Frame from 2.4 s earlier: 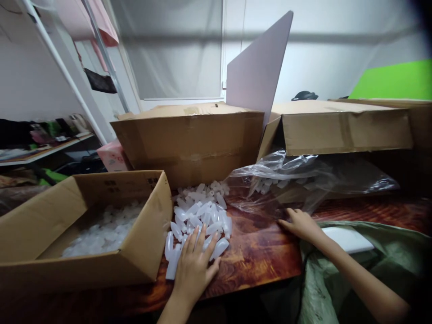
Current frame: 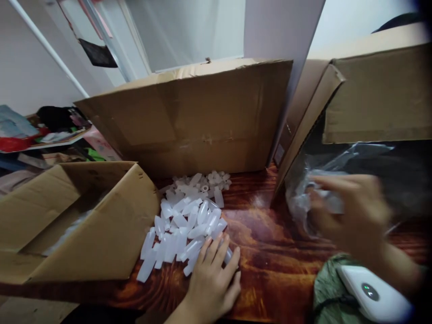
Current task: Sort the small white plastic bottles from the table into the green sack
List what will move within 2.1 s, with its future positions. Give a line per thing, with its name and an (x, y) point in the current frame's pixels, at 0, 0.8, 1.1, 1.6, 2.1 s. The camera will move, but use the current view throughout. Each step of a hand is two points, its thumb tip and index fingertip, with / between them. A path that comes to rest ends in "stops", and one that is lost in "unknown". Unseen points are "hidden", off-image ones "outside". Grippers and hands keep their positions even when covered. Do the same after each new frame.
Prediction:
pile of small white plastic bottles: (189, 232) (198, 233) (213, 238) (236, 245) (231, 239)
left hand: (239, 272)/(241, 252) (240, 279)/(236, 251) (241, 291)/(244, 264) (241, 286)/(240, 261) (238, 273)/(227, 244)

